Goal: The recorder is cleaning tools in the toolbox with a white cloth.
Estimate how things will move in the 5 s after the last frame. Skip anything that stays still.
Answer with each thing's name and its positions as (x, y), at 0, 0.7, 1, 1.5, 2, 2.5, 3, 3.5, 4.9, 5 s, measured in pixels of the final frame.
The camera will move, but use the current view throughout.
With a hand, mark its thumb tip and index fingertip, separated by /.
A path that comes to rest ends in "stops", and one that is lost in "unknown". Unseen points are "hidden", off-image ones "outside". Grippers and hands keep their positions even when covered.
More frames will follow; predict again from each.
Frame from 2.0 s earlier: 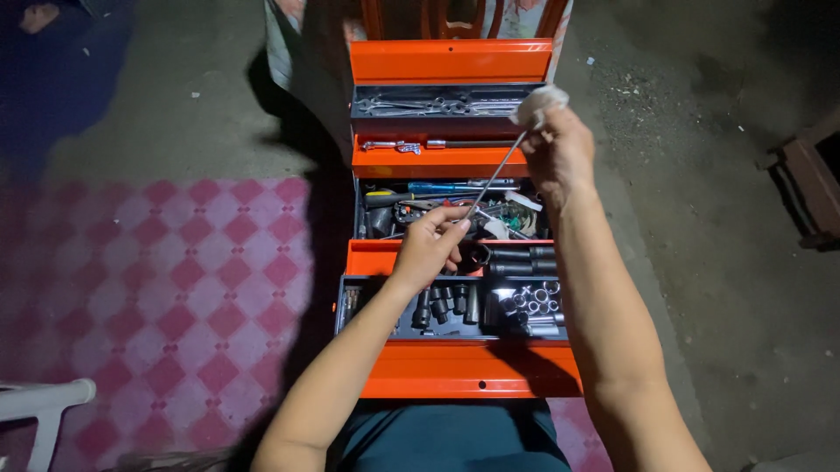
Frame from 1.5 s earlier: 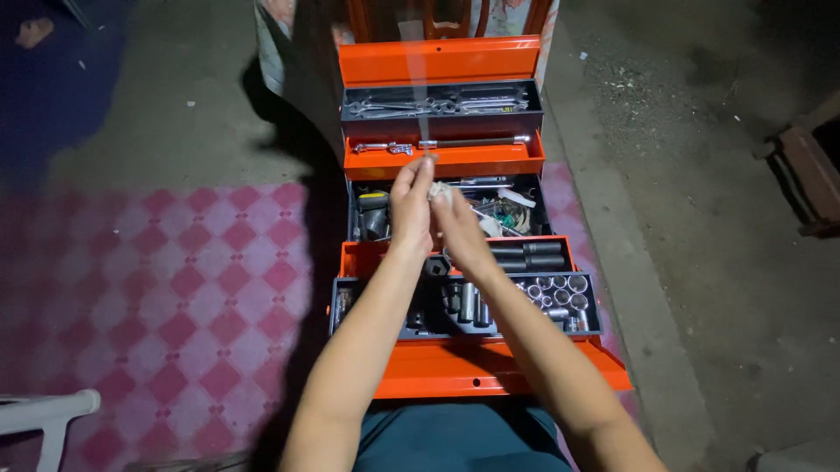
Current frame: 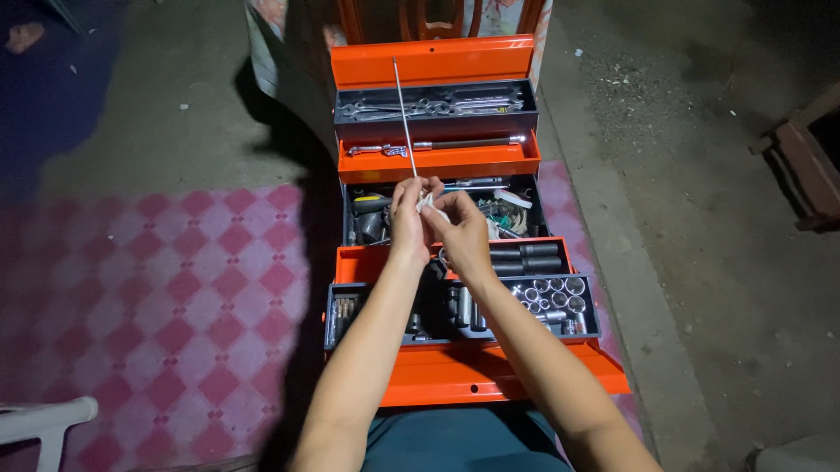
white cloth: (428, 205) (439, 214) (473, 201) (491, 182) (509, 196) (462, 187) (487, 179) (459, 207) hidden hidden
long red-handled screwdriver: (411, 152) (377, 156) (388, 168) (407, 183) (410, 189) (442, 192) (471, 187) (469, 165) (447, 180) (460, 177)
left hand: (415, 180)/(421, 181) (399, 177)/(408, 177) (395, 169)/(406, 170) (401, 175)/(406, 181) (405, 177)/(406, 189) (403, 178)/(405, 181) (401, 178)/(401, 179) (434, 195)/(428, 185) (431, 198)/(435, 168) (428, 195)/(432, 168)
right hand: (425, 209)/(433, 211) (425, 228)/(433, 211) (461, 194)/(456, 201) (499, 184)/(497, 169) (491, 188)/(501, 180) (490, 182)/(473, 187) (497, 185)/(494, 176) (460, 195)/(453, 199) (446, 195)/(438, 176) (449, 194)/(438, 177)

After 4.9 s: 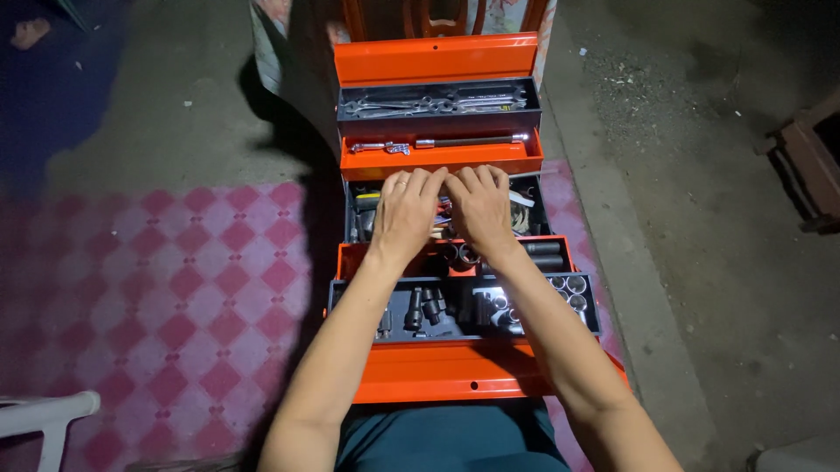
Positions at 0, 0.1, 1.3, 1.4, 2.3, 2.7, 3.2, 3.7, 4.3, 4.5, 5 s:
long red-handled screwdriver: (453, 181) (466, 178) (380, 137) (380, 138) (446, 154) (445, 156) (453, 166) (453, 163) (453, 161) (455, 161) (453, 149)
left hand: (437, 199)/(441, 169) (433, 196)/(438, 169) (419, 180)/(406, 167) (433, 177)/(421, 171) (393, 161)/(395, 160) (407, 157)/(408, 156) (419, 160)/(419, 163) (418, 161)/(417, 163) (418, 160)/(417, 162) (417, 160)/(416, 163) (407, 169)/(407, 164)
right hand: (452, 196)/(443, 176) (455, 195)/(444, 177) (498, 189)/(488, 176) (459, 195)/(458, 175) (506, 160)/(498, 144) (484, 148)/(486, 148) (493, 157)/(493, 161) (492, 155)/(493, 158) (491, 151)/(492, 156) (494, 152)/(495, 156) (489, 161)/(487, 156)

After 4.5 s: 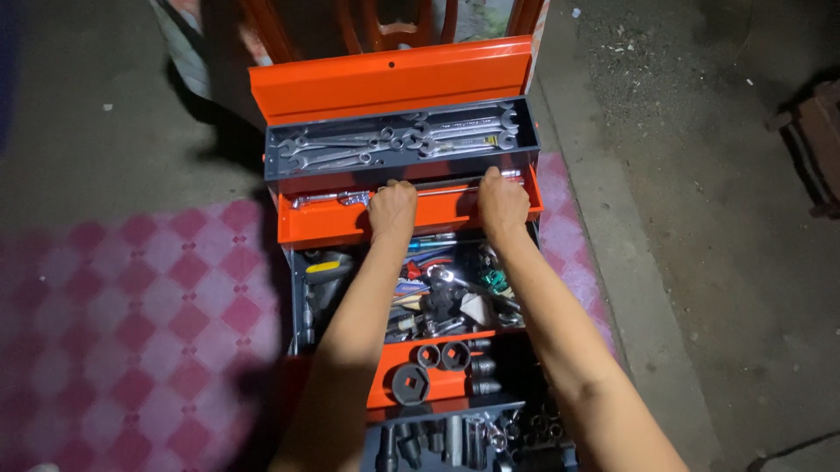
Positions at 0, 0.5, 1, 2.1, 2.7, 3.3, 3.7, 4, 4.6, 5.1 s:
white cloth: hidden hidden hidden hidden hidden hidden hidden hidden (509, 245) (450, 253)
blue-handled screwdriver: (428, 244) (428, 244) (428, 244) (428, 244) (428, 244) (420, 245) (424, 276) (451, 309) (425, 319) (429, 272)
left hand: (399, 190)/(399, 193) (387, 216)/(387, 209) (397, 257)/(391, 248) (395, 239)/(396, 234) (390, 240)/(391, 234) (388, 248)/(388, 233) (390, 274)/(389, 255) (406, 293)/(404, 275) (395, 304)/(390, 281) (420, 284)/(427, 264)
right hand: (493, 180)/(495, 184) (488, 205)/(486, 197) (469, 246)/(470, 233) (452, 235)/(446, 221) (453, 230)/(450, 223) (453, 234)/(451, 226) (452, 265)/(452, 238) (439, 295)/(424, 265) (518, 257)/(503, 232) (467, 254)/(447, 249)

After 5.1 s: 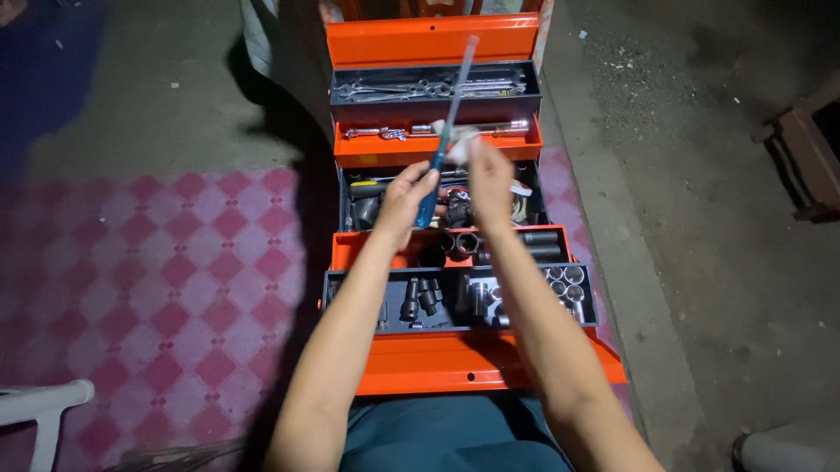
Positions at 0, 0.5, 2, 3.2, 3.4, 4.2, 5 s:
white cloth: (459, 144) (527, 115) (421, 151) (421, 201) (430, 214) (418, 188) (469, 191)
blue-handled screwdriver: (445, 138) (484, 178) (426, 152) (393, 151) (399, 156) (386, 159) (401, 175)
left hand: (435, 175)/(441, 166) (462, 209)/(467, 197) (407, 171)/(417, 166) (413, 168)/(430, 175) (411, 168)/(431, 175) (400, 167)/(407, 167) (341, 156)/(353, 152)
right hand: (473, 142)/(458, 145) (537, 108)/(518, 112) (430, 171)/(436, 129) (421, 209)/(423, 205) (437, 198)/(424, 205) (425, 203)/(414, 207) (460, 177)/(458, 178)

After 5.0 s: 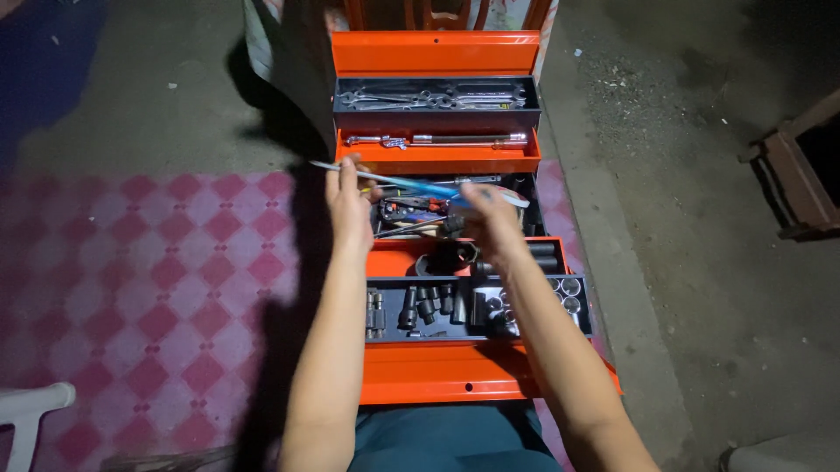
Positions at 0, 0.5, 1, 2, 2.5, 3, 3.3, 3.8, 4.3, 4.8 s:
blue-handled screwdriver: (404, 182) (430, 197) (450, 191) (458, 163) (462, 163) (473, 150) stops
flat screwdriver with clear dark handle: (453, 181) (453, 181) (453, 181) (453, 181) (453, 181) (453, 181) (453, 181) (453, 181) (430, 168) (436, 171)
left hand: (344, 162)/(356, 158) (383, 192)/(379, 181) (395, 194)/(394, 190) (421, 160)/(425, 163) (412, 161)/(412, 165) (419, 175)/(403, 171) (413, 187)/(401, 180) (413, 195)/(412, 195) stops
right hand: (462, 187)/(459, 187) (479, 226)/(487, 197) (500, 188)/(492, 180) (503, 165)/(503, 173) (506, 164)/(512, 156) (506, 173)/(507, 158) (500, 187)/(501, 177) (479, 191)/(484, 188) (479, 192)/(486, 187) (468, 197)/(470, 188)

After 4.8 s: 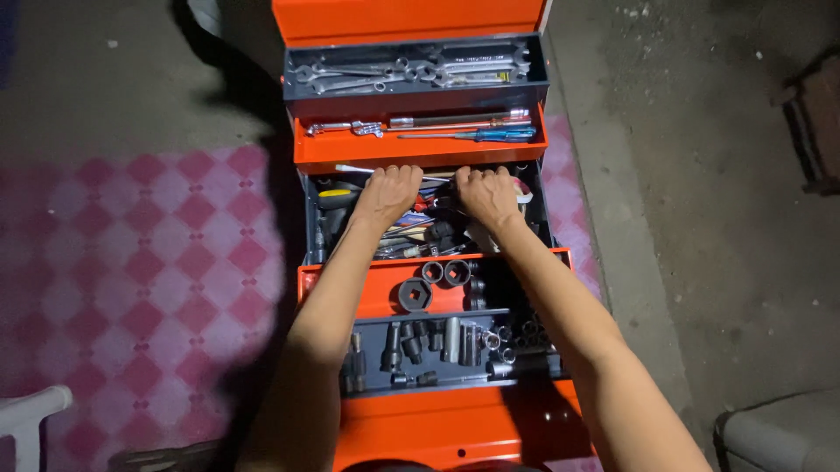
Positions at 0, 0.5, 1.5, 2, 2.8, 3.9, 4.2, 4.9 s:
white cloth: hidden hidden (539, 156) (539, 156) (452, 225) (447, 186) (479, 167) (485, 200)
flat screwdriver with clear dark handle: (427, 174) (406, 237) (486, 222) (471, 210) (351, 210) (478, 188) (476, 173) (408, 253)
left hand: (403, 182)/(405, 179) (450, 199)/(440, 179) (479, 193)/(472, 172) (478, 183)/(464, 169) (284, 118)/(307, 103) (373, 154)/(371, 162) (434, 179)/(443, 194) (426, 209)/(412, 202)
right hand: (468, 182)/(470, 171) (464, 198)/(464, 186) (520, 141)/(546, 118) (559, 133)/(533, 119) (438, 231)/(433, 245) (420, 185)/(417, 163) (458, 164)/(450, 159) (483, 203)/(474, 179)

